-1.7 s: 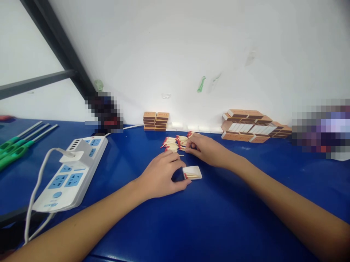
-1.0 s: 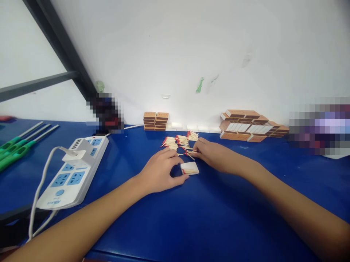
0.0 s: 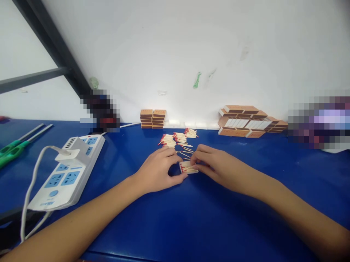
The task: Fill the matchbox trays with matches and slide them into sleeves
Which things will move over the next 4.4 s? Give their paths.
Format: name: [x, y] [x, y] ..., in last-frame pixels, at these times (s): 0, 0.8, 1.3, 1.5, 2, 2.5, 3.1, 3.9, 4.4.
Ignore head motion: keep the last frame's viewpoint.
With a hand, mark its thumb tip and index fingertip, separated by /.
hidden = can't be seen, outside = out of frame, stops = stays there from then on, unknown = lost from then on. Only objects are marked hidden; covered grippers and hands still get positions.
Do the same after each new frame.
a few red-tipped matches: hidden hidden hidden hidden hidden [187, 147] [187, 149] [184, 148] [188, 163]
right hand: [196, 164]/[194, 168] [193, 158]/[196, 161] [192, 157]/[196, 161] [187, 154]/[191, 155] [195, 153]/[196, 154] [192, 152]/[190, 153] [190, 152]/[191, 152] [189, 149]/[192, 150] [195, 159]/[197, 163]

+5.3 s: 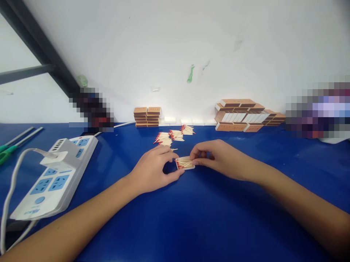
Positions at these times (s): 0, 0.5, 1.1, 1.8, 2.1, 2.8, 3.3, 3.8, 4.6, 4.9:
small bunch of red-tipped matches: hidden hidden [187, 132] [186, 132] [186, 135] [186, 168] [187, 166] [187, 166] hidden hidden
right hand: [192, 161]/[192, 164] [188, 160]/[192, 163] [186, 162]/[189, 166] [186, 133]/[188, 132] [187, 135]/[191, 138] [188, 165]/[192, 169] [194, 163]/[195, 166] [191, 166]/[189, 169] [187, 131]/[191, 132] [188, 133]/[193, 136]

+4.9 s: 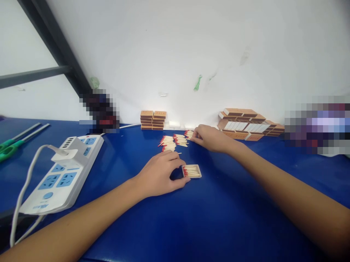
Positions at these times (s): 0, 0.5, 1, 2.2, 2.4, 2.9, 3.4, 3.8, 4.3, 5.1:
small bunch of red-tipped matches: [191, 138] [192, 170] [193, 171] hidden hidden hidden hidden hidden hidden hidden
a few red-tipped matches: hidden hidden hidden hidden hidden hidden [193, 139] [190, 140] [193, 155] [189, 161]
left hand: [190, 178]/[187, 170] [190, 178]/[186, 170] [190, 178]/[187, 169] [191, 181]/[191, 172] [191, 180]/[189, 169] [188, 173]/[187, 166] [189, 174]/[188, 165] [188, 175]/[186, 164] [188, 175]/[187, 165] [188, 171]/[185, 164]
right hand: [192, 138]/[196, 141] [194, 169]/[197, 172] [202, 169]/[202, 172] [193, 167]/[192, 168] [196, 161]/[197, 165] [195, 167]/[195, 168] [202, 143]/[202, 144] [190, 142]/[193, 142] [197, 155]/[199, 158] [192, 156]/[193, 159]

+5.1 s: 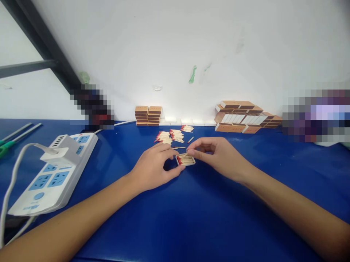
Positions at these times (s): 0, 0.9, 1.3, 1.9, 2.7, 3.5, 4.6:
brown matchbox sleeve: [269, 114] [269, 114] [269, 114] [269, 114] [269, 114] [269, 114] [273, 108]
right hand: [187, 150]/[188, 153] [193, 150]/[194, 154] [188, 151]/[189, 152] [189, 158]/[194, 162] [186, 166]/[189, 166] [191, 152]/[192, 156] [272, 109]/[275, 113]

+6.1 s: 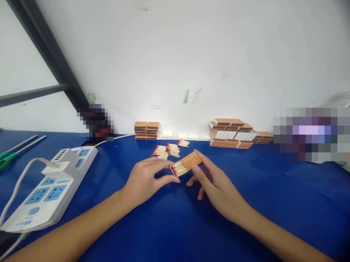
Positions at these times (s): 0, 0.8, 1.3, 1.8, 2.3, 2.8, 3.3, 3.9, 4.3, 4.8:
white matchbox tray: [180, 168] [180, 172] [170, 151] hidden hidden hidden hidden hidden hidden hidden
brown matchbox sleeve: [192, 160] [180, 172] [170, 152] [140, 121] stops
white matchbox tray: [167, 133] [167, 133] [167, 133] [167, 133] [167, 133] [167, 133] [167, 133] [167, 133] [167, 133] [179, 171]
left hand: [179, 180]/[176, 166] [181, 186]/[178, 169] [169, 164]/[169, 151] [138, 125]/[134, 117] [141, 123]/[137, 118] [173, 165]/[171, 168] [175, 169]/[175, 171] [176, 172]/[177, 174] [176, 172]/[176, 174] [180, 181]/[176, 165]
right hand: [194, 164]/[193, 151] [187, 181]/[183, 158] [190, 173]/[184, 157] [193, 169]/[186, 168] [192, 173]/[187, 175] [256, 126]/[255, 130] [260, 135]/[259, 136] [208, 137]/[205, 134] [173, 136]/[172, 136] [184, 162]/[185, 164]

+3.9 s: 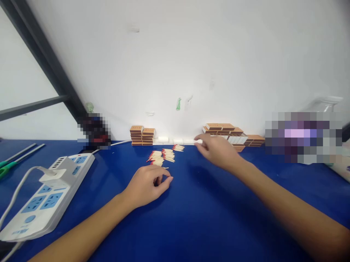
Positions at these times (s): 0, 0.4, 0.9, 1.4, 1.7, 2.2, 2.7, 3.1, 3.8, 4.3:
white matchbox tray: [163, 138] [162, 139] [172, 176] [174, 179] [174, 179] [175, 179] [175, 179] [174, 178] [176, 182] [176, 181]
small bunch of red-tipped matches: [178, 148] [178, 148] [178, 148] [177, 149] [178, 154] [179, 155] [179, 155] [179, 156] [176, 180] [176, 181]
left hand: [170, 178]/[171, 180] [169, 178]/[170, 179] [173, 187]/[170, 171] [172, 186]/[173, 176] [173, 187]/[173, 178] [173, 186]/[173, 178] [173, 186]/[173, 178] [173, 185]/[172, 176] [174, 188]/[174, 178] [175, 188]/[174, 180]
right hand: [200, 143]/[198, 140] [168, 142]/[167, 142] [177, 168]/[179, 170] [176, 150]/[181, 150] [178, 155]/[182, 154] [178, 156]/[183, 157] [179, 155]/[184, 156] [181, 154]/[185, 157] [176, 182]/[175, 184] [182, 180]/[179, 181]

